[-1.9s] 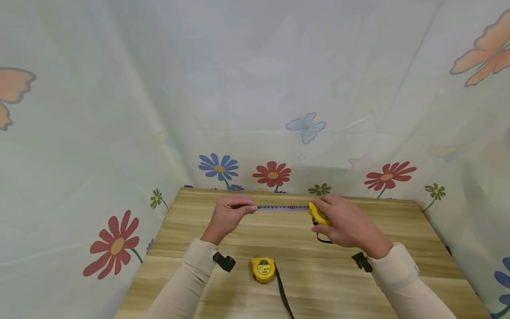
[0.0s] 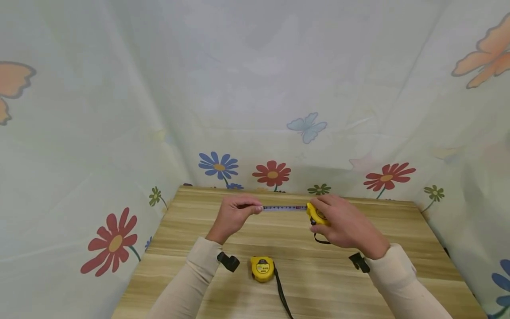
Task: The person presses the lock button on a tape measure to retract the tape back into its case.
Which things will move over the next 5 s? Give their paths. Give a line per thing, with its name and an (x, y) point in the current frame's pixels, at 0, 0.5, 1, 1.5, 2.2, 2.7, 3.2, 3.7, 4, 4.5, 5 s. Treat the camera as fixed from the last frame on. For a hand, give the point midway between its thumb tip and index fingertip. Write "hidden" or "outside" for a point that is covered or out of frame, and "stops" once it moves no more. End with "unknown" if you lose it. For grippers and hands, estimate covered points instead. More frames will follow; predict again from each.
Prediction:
yellow tape measure: (316, 215) (315, 215) (313, 215) (311, 216) (308, 215) stops
left hand: (258, 206) (259, 206) (260, 207) (260, 208) (261, 208) (263, 209) (264, 209) (266, 208) stops
right hand: (303, 216) (302, 216) (300, 217) (297, 217) (294, 217) (293, 217) stops

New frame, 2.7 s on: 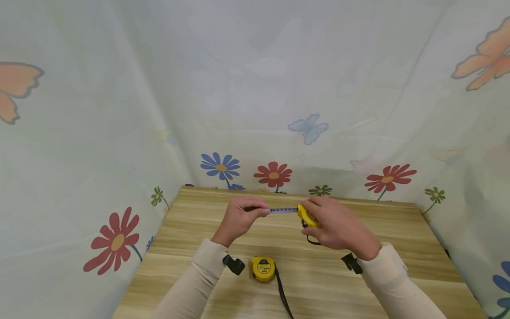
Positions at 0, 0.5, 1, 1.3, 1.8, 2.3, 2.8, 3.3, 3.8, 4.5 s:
left hand: (265, 209) (266, 209) (268, 208) (268, 207) (269, 207) (271, 206) (275, 207) (280, 208) (288, 208) (300, 216)

